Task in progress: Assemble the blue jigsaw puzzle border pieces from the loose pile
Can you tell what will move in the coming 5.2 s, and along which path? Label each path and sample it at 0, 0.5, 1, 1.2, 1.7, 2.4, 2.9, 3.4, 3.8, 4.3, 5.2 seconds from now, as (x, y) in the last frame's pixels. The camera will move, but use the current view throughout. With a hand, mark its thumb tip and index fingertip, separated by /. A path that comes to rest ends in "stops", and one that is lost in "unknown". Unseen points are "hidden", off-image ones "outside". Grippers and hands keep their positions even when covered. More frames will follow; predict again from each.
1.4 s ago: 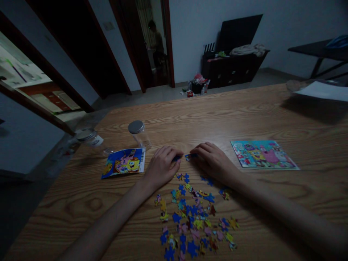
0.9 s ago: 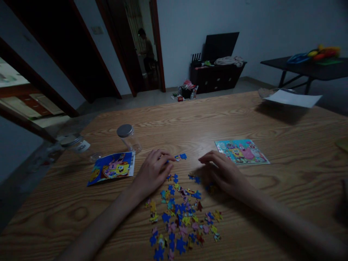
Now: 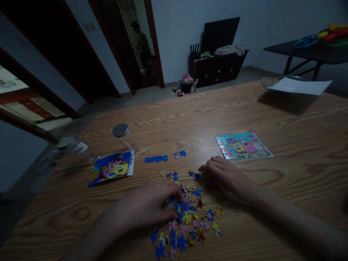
blue jigsaw piece: (182, 243) (182, 243) (182, 243) (182, 243) (182, 243) (182, 243) (182, 243) (182, 243) (182, 243) (183, 242) (171, 191)
blue jigsaw piece: hidden hidden hidden (185, 199) (175, 187) (170, 191) stops
left hand: (174, 215)/(184, 205) (181, 206)/(182, 203) (182, 207)/(182, 205) (182, 198)/(185, 199) (176, 183)/(180, 185) (177, 197)/(179, 195) (176, 256)/(179, 233) (182, 251)/(182, 247) (180, 256)/(179, 238) (177, 243)/(175, 240) (167, 188)/(169, 187)

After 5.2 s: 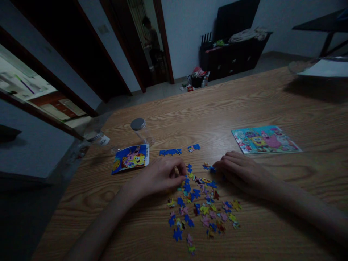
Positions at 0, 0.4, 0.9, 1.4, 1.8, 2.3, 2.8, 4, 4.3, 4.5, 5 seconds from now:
blue jigsaw piece: (186, 181) (186, 189) (188, 183) (190, 171) (189, 172) (188, 169) (184, 149) (187, 151) stops
left hand: (182, 179)/(184, 177) (186, 193)/(188, 188) (188, 190)/(189, 184) (189, 174)/(192, 171) (189, 179)/(192, 170) (189, 174)/(188, 166) (184, 152)/(185, 146) (186, 156)/(186, 150) (188, 157)/(187, 151) (188, 157)/(190, 152) (188, 160)/(191, 153)
right hand: (223, 168)/(216, 171) (222, 169)/(217, 172) (222, 169)/(217, 171) (221, 170)/(216, 172) (221, 171)/(215, 172) (220, 170)/(215, 172) (215, 158)/(207, 157) (198, 155)/(192, 152) stops

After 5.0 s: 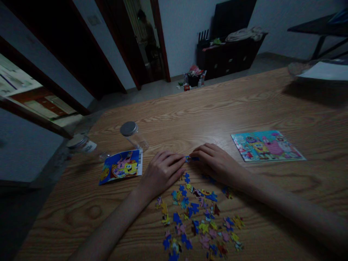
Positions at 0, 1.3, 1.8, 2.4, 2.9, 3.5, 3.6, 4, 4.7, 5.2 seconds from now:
blue jigsaw piece: hidden hidden hidden hidden (187, 182) (181, 158) stops
left hand: (185, 169)/(188, 161) (177, 168)/(179, 164) (180, 183)/(180, 184) (193, 214)/(192, 206) (182, 185)/(181, 180) (179, 160)/(177, 157) (179, 161)/(177, 157) (175, 162)/(176, 156) (182, 162)/(180, 159) (180, 161)/(179, 159)

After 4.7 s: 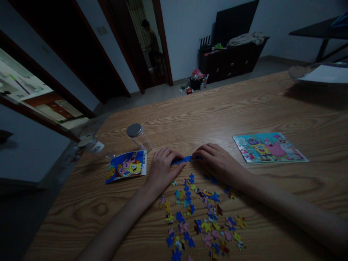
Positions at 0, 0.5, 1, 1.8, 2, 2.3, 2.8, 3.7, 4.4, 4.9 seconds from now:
blue jigsaw piece: (183, 161) (183, 160) (183, 160) (183, 161) (181, 160) (183, 169) (187, 188) hidden hidden hidden
left hand: (184, 163)/(183, 159) (183, 162)/(181, 159) (183, 162)/(182, 159) (184, 163)/(183, 159) (181, 162)/(181, 160) (199, 200)/(200, 200) (187, 191)/(191, 192) (186, 218)/(192, 216) (172, 170)/(170, 183) (168, 166)/(167, 181)
right hand: (199, 160)/(192, 158) (199, 160)/(192, 158) (198, 160)/(192, 158) (199, 160)/(193, 158) (199, 160)/(193, 158) (198, 161)/(193, 158) (199, 161)/(193, 158) (204, 163)/(194, 162) (212, 153)/(200, 151) (211, 155)/(202, 155)

